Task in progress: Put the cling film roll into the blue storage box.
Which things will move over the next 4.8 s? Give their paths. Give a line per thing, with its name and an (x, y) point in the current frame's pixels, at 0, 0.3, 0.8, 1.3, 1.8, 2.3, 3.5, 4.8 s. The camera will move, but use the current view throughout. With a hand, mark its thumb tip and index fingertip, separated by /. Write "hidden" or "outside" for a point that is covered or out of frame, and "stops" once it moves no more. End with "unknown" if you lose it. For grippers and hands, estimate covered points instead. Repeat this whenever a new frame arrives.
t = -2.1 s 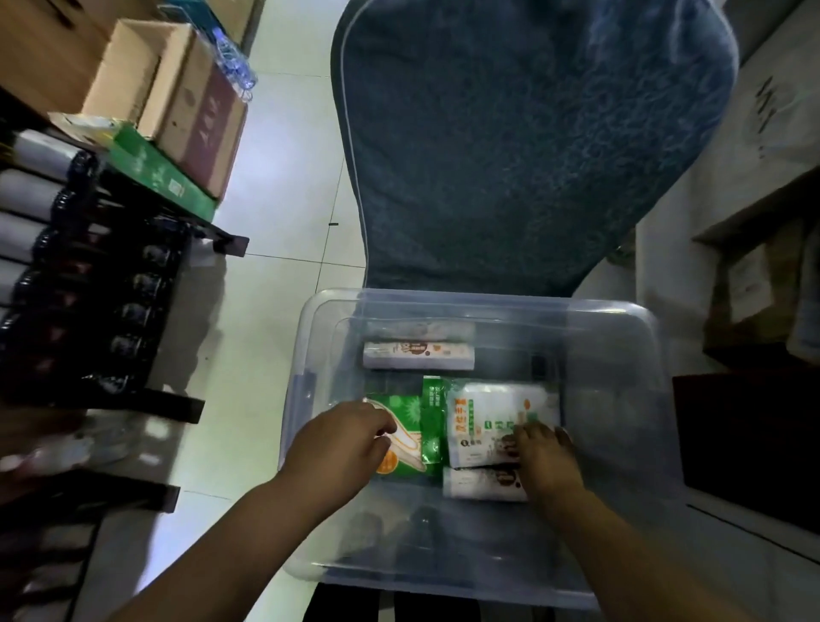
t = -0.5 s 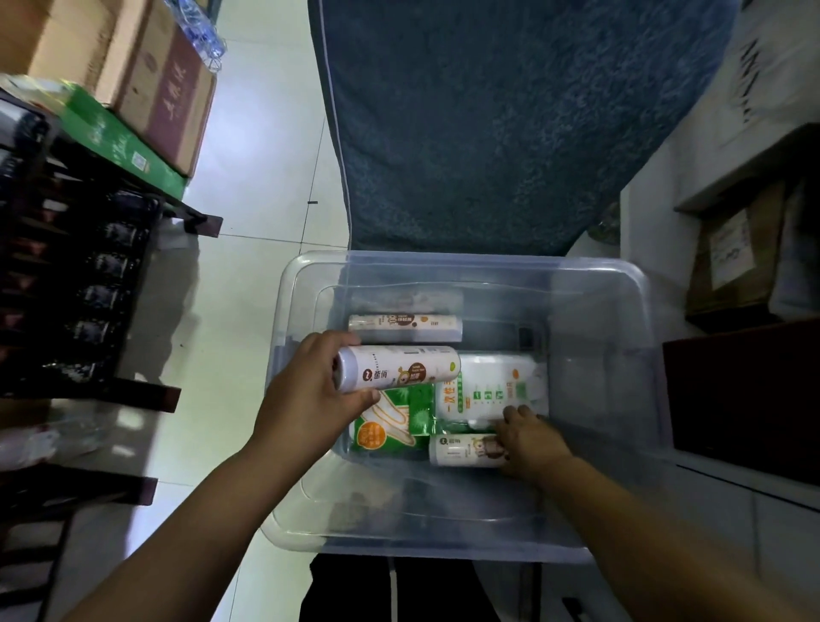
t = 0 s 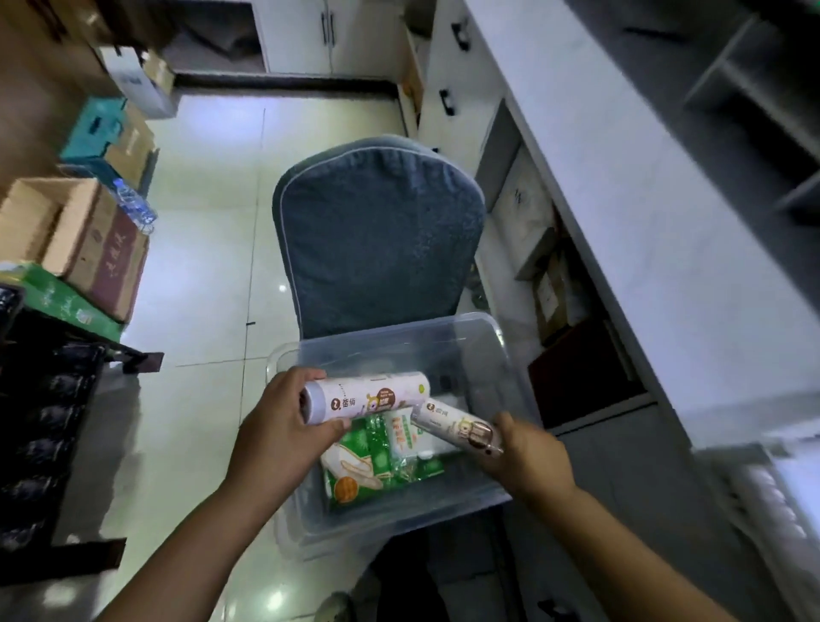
large white labelled cling film roll: (366, 396) (417, 430) outside outside outside outside outside outside
small white labelled cling film roll: (459, 427) (549, 486) outside outside outside outside outside hidden
left hand: (349, 422)/(327, 377) (393, 455)/(376, 402) outside outside outside outside outside outside
right hand: (472, 459)/(494, 432) (577, 542)/(606, 513) outside outside outside outside unknown

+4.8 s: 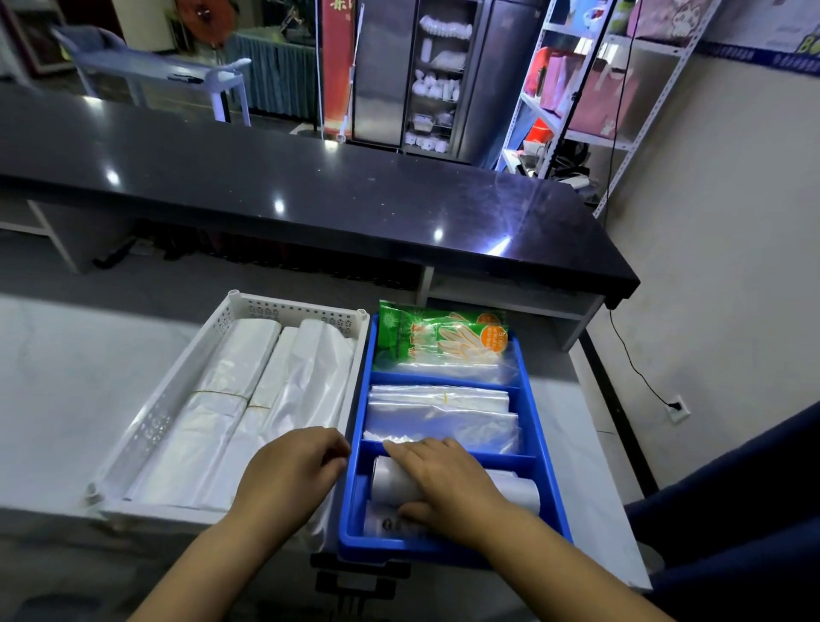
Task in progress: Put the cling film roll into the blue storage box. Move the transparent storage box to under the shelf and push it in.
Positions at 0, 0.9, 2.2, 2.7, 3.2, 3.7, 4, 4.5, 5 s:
left hand: (344, 450)/(352, 446) (266, 530)/(270, 516) outside outside outside outside outside outside outside
right hand: (399, 503)/(384, 437) (365, 473)/(351, 443) outside outside outside outside outside unknown

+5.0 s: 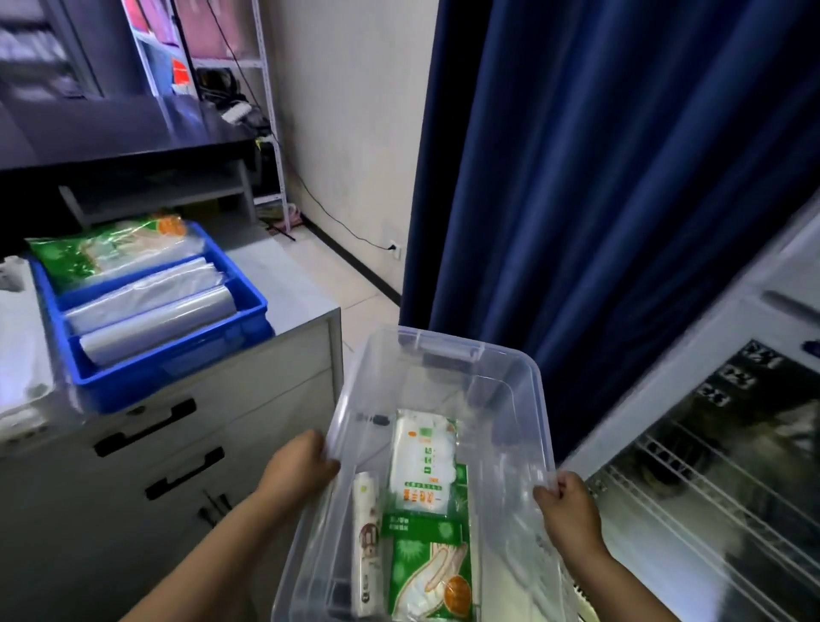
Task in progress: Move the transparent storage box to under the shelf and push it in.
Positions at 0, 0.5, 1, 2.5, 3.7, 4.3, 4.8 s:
transparent storage box: (433, 494) (440, 303) (435, 231) (294, 145) (156, 117) (45, 112) (2, 96)
left hand: (336, 457)/(324, 455) (378, 296)/(368, 291) (373, 245)/(367, 242) (257, 159)/(254, 157) (120, 129)/(118, 129) outside outside
right hand: (538, 490)/(545, 498) (523, 322)/(523, 323) (482, 236)/(485, 231) (311, 137)/(312, 134) (167, 108)/(168, 106) (67, 102)/(67, 101) (39, 94)/(39, 92)

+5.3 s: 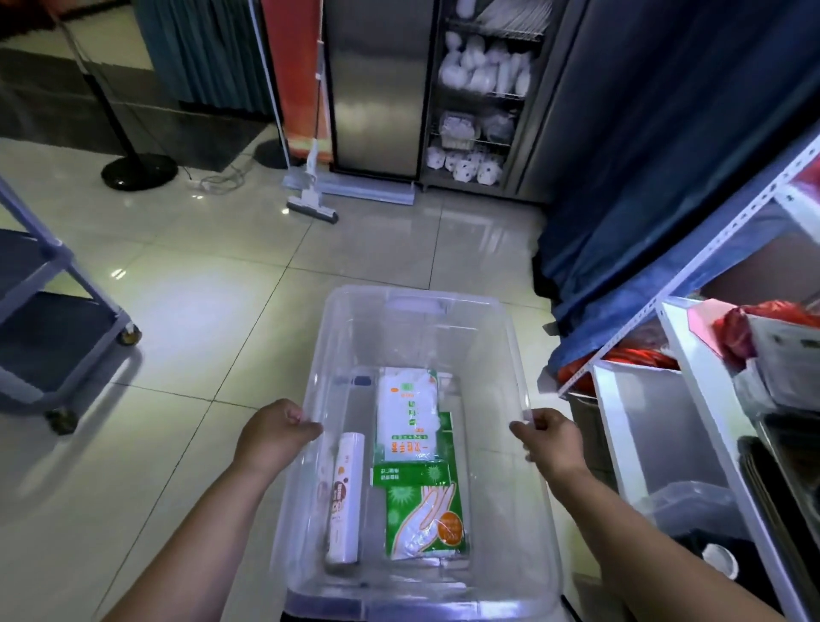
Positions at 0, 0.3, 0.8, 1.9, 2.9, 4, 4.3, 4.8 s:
transparent storage box: (416, 451) (450, 352) (518, 345) (517, 403) stops
transparent box lid: (692, 509) (692, 509) (692, 509) (692, 509) (681, 498) (544, 400) (521, 396) (518, 405)
left hand: (321, 417)/(310, 418) (385, 310)/(374, 309) (472, 303)/(467, 301) (482, 376)/(482, 374) (597, 398)/(606, 400) (515, 361)/(519, 358) (479, 372)/(484, 368) (472, 385)/(465, 383)
right hand: (515, 420)/(522, 414) (535, 362)/(545, 361) (583, 369)/(591, 370) (552, 437)/(558, 437) (686, 480)/(687, 490) (519, 442)/(528, 463) (509, 448)/(528, 467) (507, 452)/(525, 475)

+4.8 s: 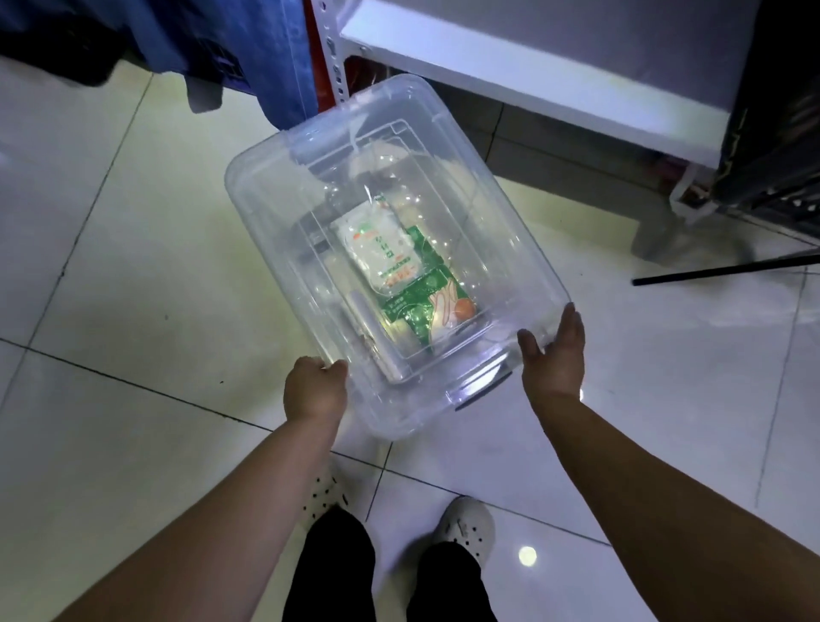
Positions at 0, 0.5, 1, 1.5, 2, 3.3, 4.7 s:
transparent storage box: (400, 267) (400, 267) (400, 267) (400, 267) (400, 267) (432, 237) outside
transparent box lid: (400, 254) (401, 258) (408, 260) (428, 285) (443, 312) (438, 287) (568, 118)
left hand: (337, 362)/(325, 371) (389, 385)/(387, 392) (417, 390)/(403, 401) (327, 247)/(273, 226) (332, 172)/(298, 156) (260, 180)/(242, 184) outside
right hand: (519, 335)/(572, 311) (496, 379)/(501, 386) (511, 378)/(527, 384) (457, 299)/(479, 259) (380, 264)/(405, 207) (580, 336)/(580, 348) outside

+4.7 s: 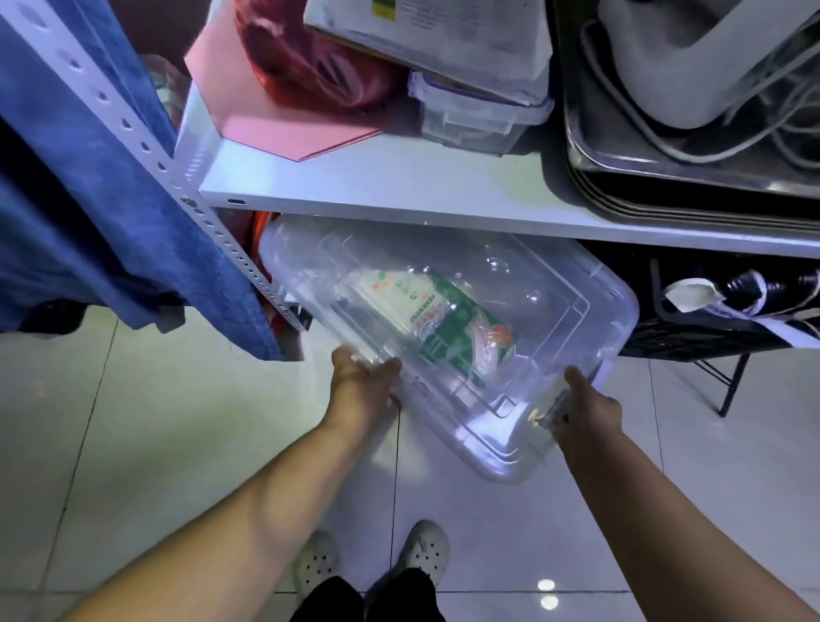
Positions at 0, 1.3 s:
transparent storage box: (442, 331) (372, 263)
transparent box lid: (446, 321) (371, 243)
left hand: (398, 363)/(380, 350) (284, 273)/(283, 278)
right hand: (563, 367)/(563, 383) (446, 328)/(447, 319)

